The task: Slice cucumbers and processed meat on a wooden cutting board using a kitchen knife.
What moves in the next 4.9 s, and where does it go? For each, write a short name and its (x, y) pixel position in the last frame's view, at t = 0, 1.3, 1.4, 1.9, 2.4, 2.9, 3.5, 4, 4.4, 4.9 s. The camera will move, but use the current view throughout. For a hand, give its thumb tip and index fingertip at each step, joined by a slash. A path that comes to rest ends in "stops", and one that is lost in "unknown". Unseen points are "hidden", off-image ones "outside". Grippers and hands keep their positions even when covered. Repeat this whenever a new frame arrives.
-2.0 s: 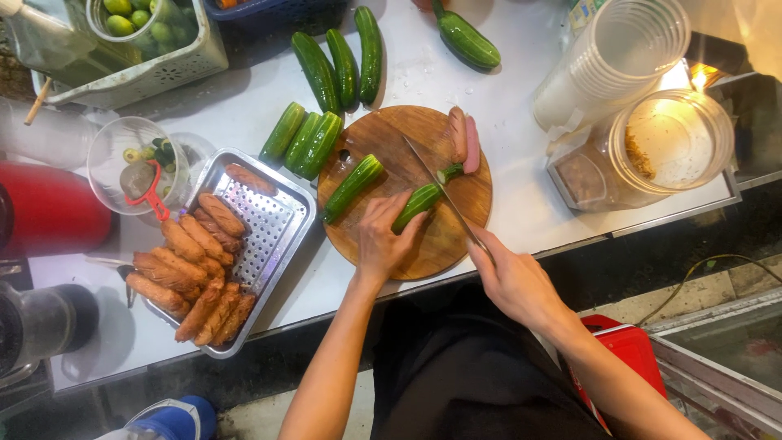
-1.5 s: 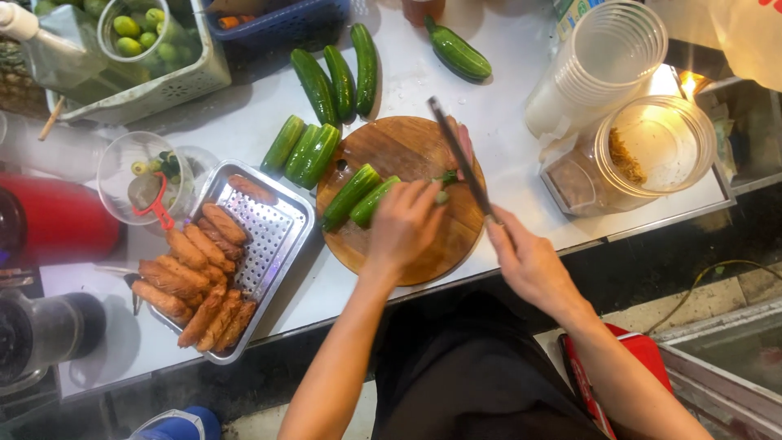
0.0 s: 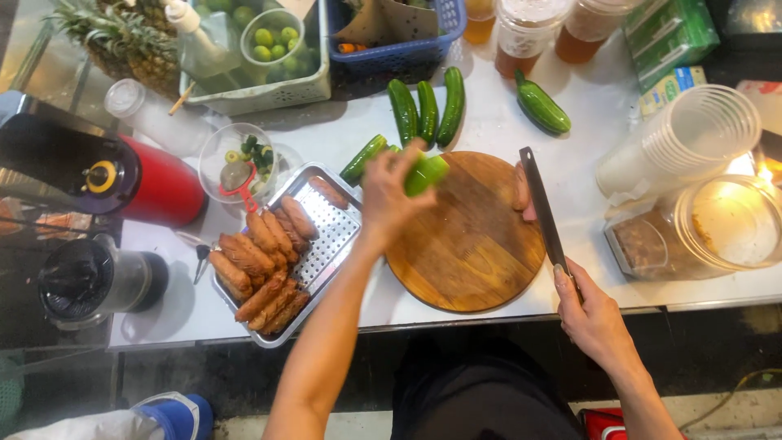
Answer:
kitchen knife with wooden handle: (547, 226) (606, 247) (601, 243) (493, 234) (486, 237) (495, 236) (550, 225) (511, 223) (511, 229) (498, 233)
green cucumber: (413, 169) (385, 152) stops
green cucumber: (426, 177) (398, 170) stops
green cucumber: (541, 105) (536, 98) (526, 116) (458, 223) (457, 221) (443, 219) (438, 231) (432, 223) (459, 222) (463, 225)
left hand: (433, 195)/(422, 144) (553, 100)/(521, 86) (542, 136)/(520, 90) (460, 237)/(451, 210) (457, 233)/(451, 206) (452, 231)/(446, 201) (397, 166)/(391, 156) (445, 239)/(442, 199) (457, 235)/(440, 214) (464, 235)/(462, 210)
right hand: (558, 278)/(556, 258) (604, 308)/(601, 286) (600, 303)/(597, 281) (509, 281)/(513, 258) (504, 285)/(506, 262) (516, 282)/(512, 262) (561, 284)/(555, 267) (525, 278)/(523, 256) (530, 283)/(530, 264) (516, 282)/(518, 257)

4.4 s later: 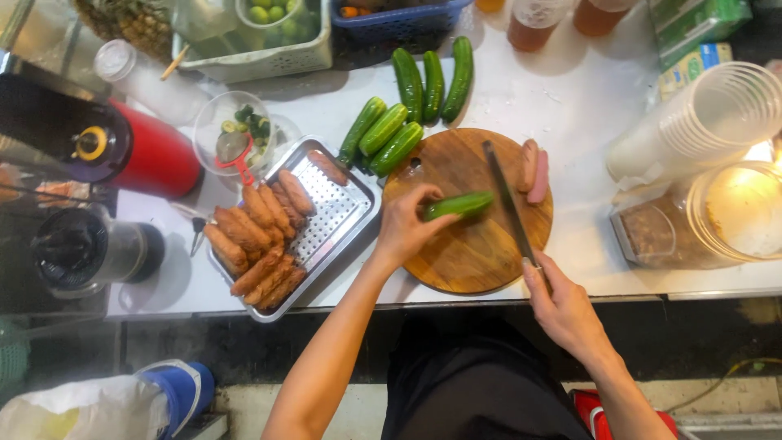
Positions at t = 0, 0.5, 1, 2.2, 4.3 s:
kitchen knife with wooden handle: (512, 214) (498, 218) (499, 227) (554, 220) outside
green cucumber: (458, 205) (462, 208) (461, 208) (437, 231) hidden
left hand: (455, 219)/(439, 196) (462, 219)/(461, 192) (462, 219)/(461, 192) (325, 141)/(322, 134) outside
right hand: (528, 270)/(529, 251) (514, 269)/(518, 243) (518, 281)/(521, 258) (574, 267)/(554, 274) outside

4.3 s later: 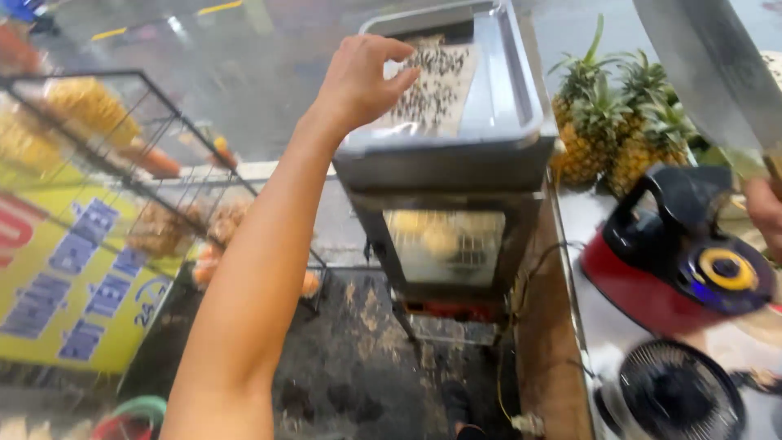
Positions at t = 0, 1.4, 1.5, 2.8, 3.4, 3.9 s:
kitchen knife with wooden handle: (715, 86) (300, 182) (263, 190) outside outside outside
left hand: (417, 71)/(409, 54) (158, 394)/(136, 417) outside outside outside outside
right hand: outside/(769, 204) (400, 170)/(415, 197) (335, 218)/(358, 245) outside (278, 415)/(245, 424) outside

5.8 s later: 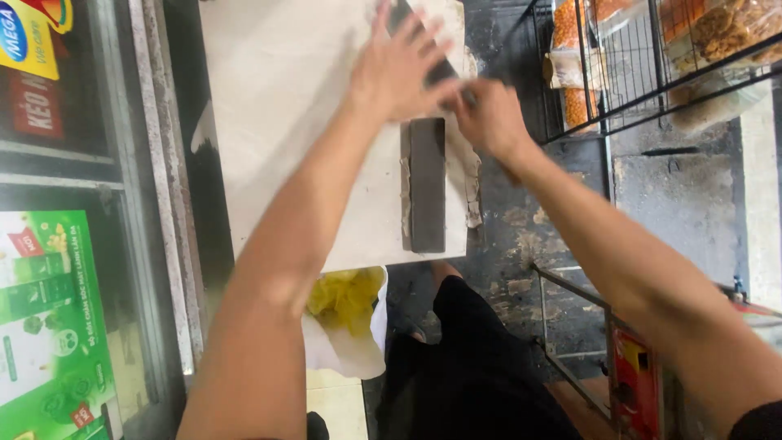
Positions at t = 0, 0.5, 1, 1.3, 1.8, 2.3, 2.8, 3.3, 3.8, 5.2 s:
kitchen knife with wooden handle: (435, 64) (479, 269) (410, 94) (461, 122) (658, 359) outside outside outside outside outside
left hand: (458, 89)/(450, 38) (490, 333)/(484, 269) (431, 111)/(425, 77) (407, 107)/(425, 81) (555, 262)/(542, 274) outside outside outside outside outside
right hand: (456, 103)/(464, 105) (537, 316)/(513, 275) (425, 135)/(437, 129) (461, 161)/(468, 176) (605, 371)/(629, 363) outside outside outside outside outside

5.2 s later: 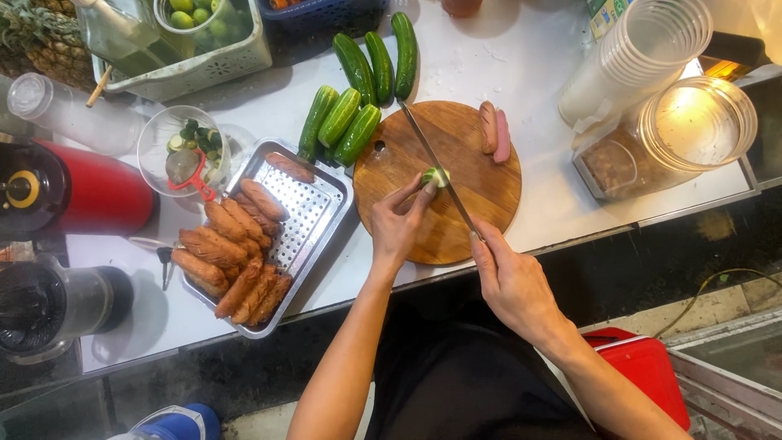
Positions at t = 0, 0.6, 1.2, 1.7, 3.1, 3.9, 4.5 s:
kitchen knife with wooden handle: (446, 183) (461, 208) (454, 206) (443, 201) (439, 181) (437, 184) (426, 173)
green cucumber: (358, 134) (358, 134) (358, 134) (358, 134) (357, 127) (416, 168) (413, 165)
green cucumber: (433, 180) (435, 173) (432, 177) (431, 182) (428, 144) stops
cucumber half: hidden hidden hidden (443, 172) (484, 141) stops
left hand: (431, 191)/(422, 173) (429, 186)/(421, 173) (430, 186)/(419, 171) (428, 191)/(421, 173) (362, 160)/(352, 133) (407, 173)/(403, 163) (408, 176)/(404, 165)
right hand: (477, 245)/(476, 217) (489, 274)/(490, 243) (487, 272)/(484, 240) (466, 247)/(462, 228) (462, 226)/(459, 217) (460, 227)/(458, 211) (459, 233)/(458, 204)

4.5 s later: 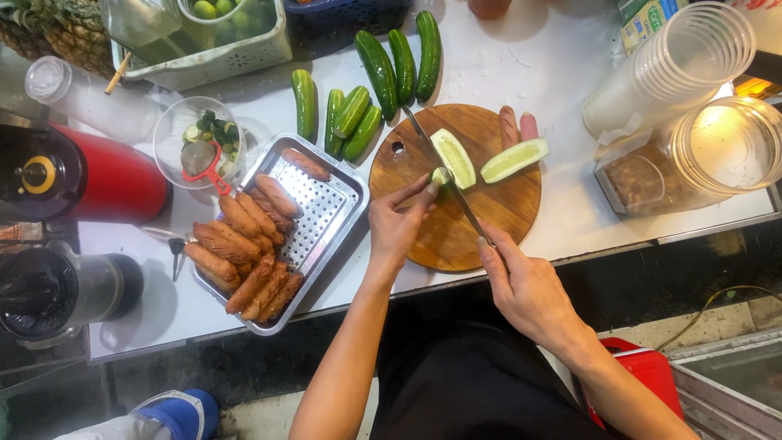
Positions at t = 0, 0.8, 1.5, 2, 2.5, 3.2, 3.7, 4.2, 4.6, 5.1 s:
kitchen knife with wooden handle: (453, 187) (451, 205) (438, 208) (437, 199) (445, 201) (433, 193) (443, 210) (435, 206) (468, 198) (427, 222)
green cucumber: (352, 111) (352, 111) (352, 103) (378, 160) (421, 179) (414, 184) (416, 181) (415, 183) (414, 152) (396, 144)
green cucumber: (441, 180) (440, 187) (431, 163) stops
cucumber half: hidden (457, 175) (481, 132) stops
cucumber half: hidden hidden hidden hidden hidden hidden hidden (426, 179) (441, 199) (441, 199)
left hand: (432, 188)/(428, 176) (430, 195)/(427, 184) (359, 112)/(344, 101) (388, 154)/(379, 146) (420, 190)/(409, 171) (412, 192)/(404, 178) (411, 193)/(406, 180) (409, 198)/(404, 182) (400, 143)/(399, 146) (362, 120)/(350, 104)
right hand: (484, 251)/(484, 220) (479, 252)/(479, 232) (474, 259)/(466, 240) (469, 248)/(465, 230) (471, 247)/(469, 230) (464, 252)/(462, 222) (474, 268)/(475, 236) (459, 248)/(458, 228) (486, 251)/(481, 246) (458, 266)/(450, 247)

